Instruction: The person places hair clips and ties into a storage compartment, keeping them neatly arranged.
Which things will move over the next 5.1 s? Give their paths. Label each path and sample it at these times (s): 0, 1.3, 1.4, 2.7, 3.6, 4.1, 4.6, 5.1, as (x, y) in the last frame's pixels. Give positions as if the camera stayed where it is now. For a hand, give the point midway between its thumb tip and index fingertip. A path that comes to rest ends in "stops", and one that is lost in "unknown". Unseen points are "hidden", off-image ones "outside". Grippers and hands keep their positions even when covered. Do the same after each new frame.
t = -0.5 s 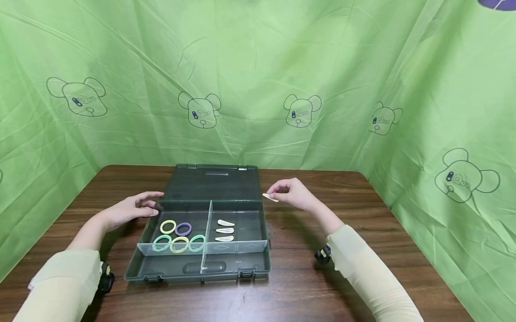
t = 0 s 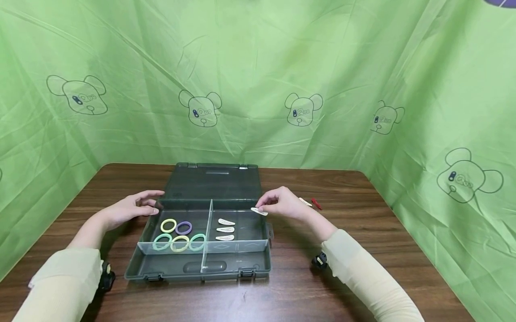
white snap hair clip: (259, 211) (245, 233) stops
right hand: (256, 211) (241, 233) (242, 234) (249, 226) (284, 204) (300, 195) (304, 192) (305, 193)

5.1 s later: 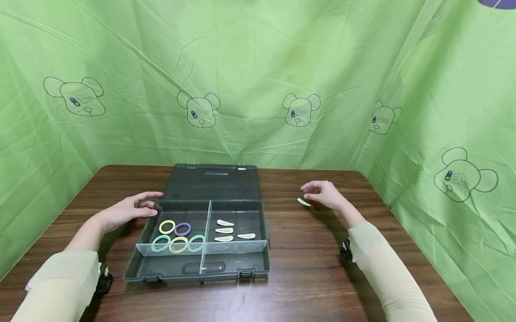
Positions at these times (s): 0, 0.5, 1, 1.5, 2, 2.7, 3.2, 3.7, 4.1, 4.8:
white snap hair clip: (304, 202) (304, 202) (302, 202) (302, 202) (302, 202) (302, 201) (300, 198) (297, 192) (289, 189) (273, 194)
right hand: (303, 193) (300, 197) (297, 200) (297, 201) (297, 201) (297, 200) (295, 197) (291, 190) (283, 187) (266, 192)

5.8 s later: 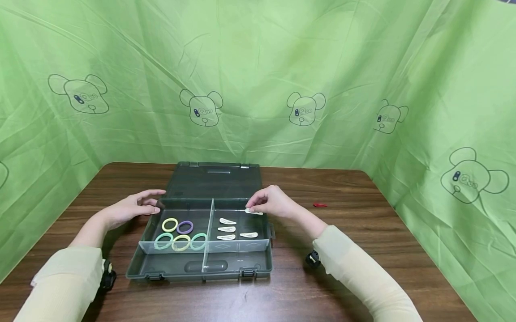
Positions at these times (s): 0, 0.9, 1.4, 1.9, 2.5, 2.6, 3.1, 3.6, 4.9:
white snap hair clip: (254, 212) (249, 223) (249, 227) stops
right hand: (246, 211) (241, 224) (241, 228) (240, 228) (241, 226) (241, 226) (247, 222) (264, 215) (316, 195)

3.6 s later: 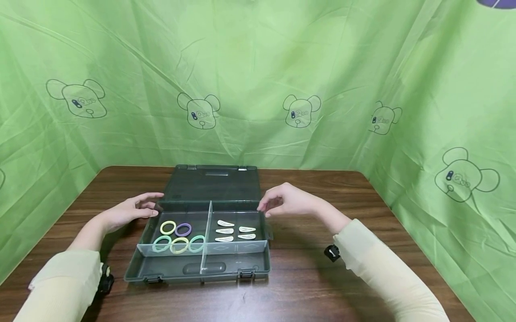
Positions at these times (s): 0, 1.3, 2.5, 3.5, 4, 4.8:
right hand: (261, 215) (313, 196) (317, 201) (313, 207) stops

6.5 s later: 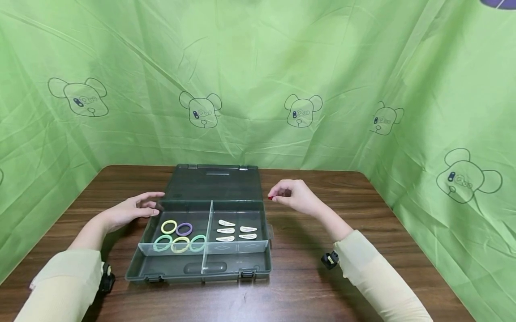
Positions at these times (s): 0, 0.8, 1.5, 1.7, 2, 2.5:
red snap hair clip: (272, 199) (251, 210) (247, 217) (247, 219) stops
right hand: (271, 198) (249, 212) (243, 219) stops

